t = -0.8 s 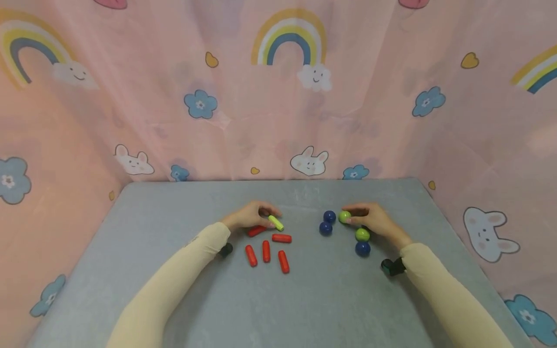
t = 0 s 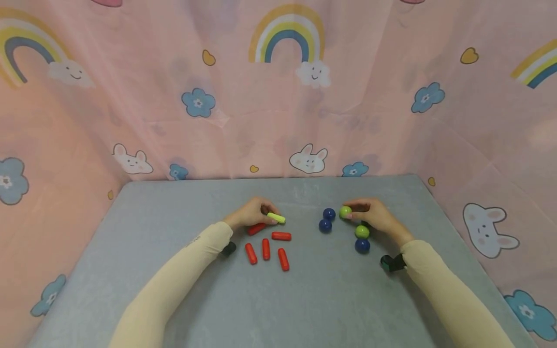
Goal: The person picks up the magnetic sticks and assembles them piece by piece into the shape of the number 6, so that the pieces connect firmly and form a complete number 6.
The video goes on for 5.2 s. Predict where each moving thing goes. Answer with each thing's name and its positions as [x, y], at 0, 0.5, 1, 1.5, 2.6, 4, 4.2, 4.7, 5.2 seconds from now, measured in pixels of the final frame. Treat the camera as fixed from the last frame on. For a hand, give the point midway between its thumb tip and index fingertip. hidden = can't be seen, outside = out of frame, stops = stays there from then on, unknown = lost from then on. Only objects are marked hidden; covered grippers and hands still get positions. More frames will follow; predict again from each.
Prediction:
lime green magnetic stick: [276, 217] [286, 211] [298, 214] [304, 220] [309, 240] [313, 251] stops
lime green magnetic ball: [346, 212] [345, 208] [333, 211] [324, 219] [326, 242] [329, 250] stops
left hand: [286, 219] [295, 213] [307, 216] [314, 222] [318, 242] [318, 250] [319, 243] [347, 220] [367, 221]
right hand: [352, 209] [351, 205] [340, 208] [331, 217] [332, 240] [335, 247] stops

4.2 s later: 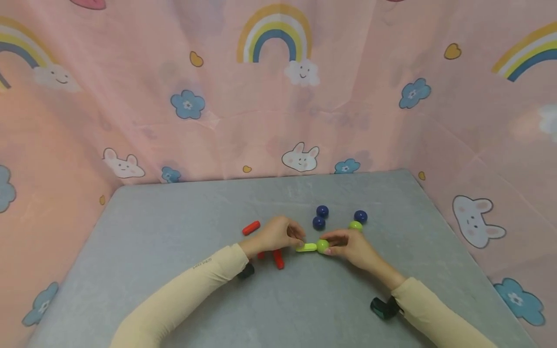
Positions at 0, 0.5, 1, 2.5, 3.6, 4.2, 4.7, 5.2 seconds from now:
lime green magnetic ball: [355, 227] [355, 227] [355, 227] [357, 224] [314, 212] [292, 229] [287, 236] [286, 247]
left hand: [313, 241] [340, 216] [360, 216] [363, 221] [324, 209] [301, 227] [296, 235] [294, 246]

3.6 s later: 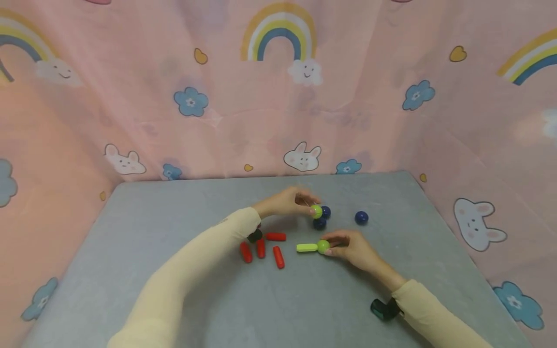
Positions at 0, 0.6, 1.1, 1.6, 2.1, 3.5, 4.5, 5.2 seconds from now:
lime green magnetic stick: [306, 247] [307, 248] [307, 247] [307, 247] [306, 248] [306, 245] [303, 239] [301, 234]
lime green magnetic ball: [323, 246] [324, 247] [324, 247] [323, 246] [323, 246] [322, 245] [319, 238] [317, 234]
lime green magnetic ball: [316, 212] [293, 229] [288, 236] [287, 247] [287, 247] [289, 247] [287, 240] [285, 235]
left hand: [325, 209] [302, 227] [297, 235] [295, 246] [296, 247] [297, 246] [294, 239] [292, 234]
right hand: [329, 244] [330, 244] [330, 244] [330, 244] [329, 244] [328, 242] [325, 234] [324, 230]

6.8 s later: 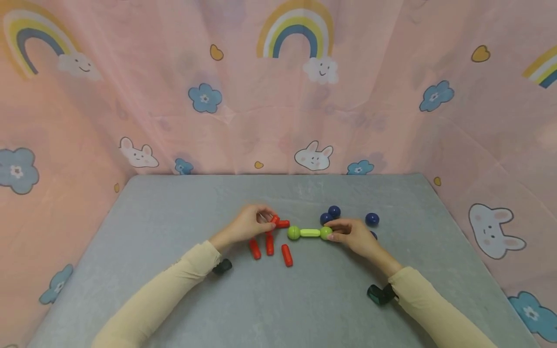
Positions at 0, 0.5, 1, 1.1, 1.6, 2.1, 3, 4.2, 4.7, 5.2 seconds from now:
red magnetic stick: [274, 222] [292, 239] [305, 249] [305, 250] [298, 250] stops
left hand: [285, 222] [302, 233] [314, 242] [314, 243] [307, 246] stops

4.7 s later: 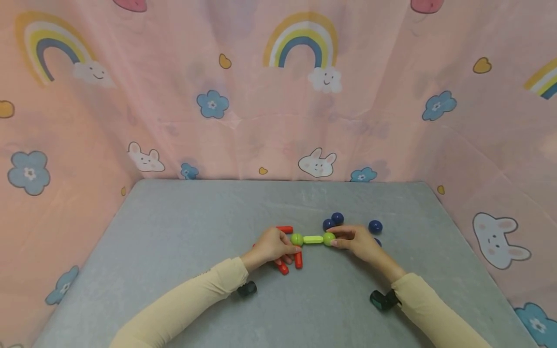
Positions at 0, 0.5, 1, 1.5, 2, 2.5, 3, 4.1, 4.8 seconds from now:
dark blue magnetic ball: [338, 218] [338, 218] [338, 218] [338, 218] [338, 219] [335, 218] [324, 207] [290, 254] [296, 273]
left hand: [306, 252] [305, 252] [313, 227] [339, 208] [347, 212] [346, 214] [333, 204] [300, 252] [306, 272]

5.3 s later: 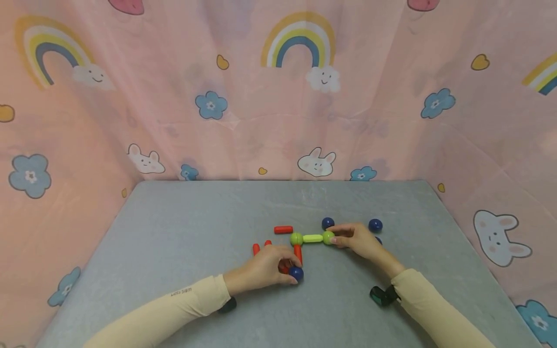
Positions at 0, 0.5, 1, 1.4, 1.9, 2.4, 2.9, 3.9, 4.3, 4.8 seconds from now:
red magnetic stick: [284, 267] [284, 267] [284, 267] [287, 268] [284, 270] [275, 300] stops
left hand: [307, 274] [309, 276] [309, 276] [308, 276] [308, 276] [308, 276] [312, 279] [306, 258] stops

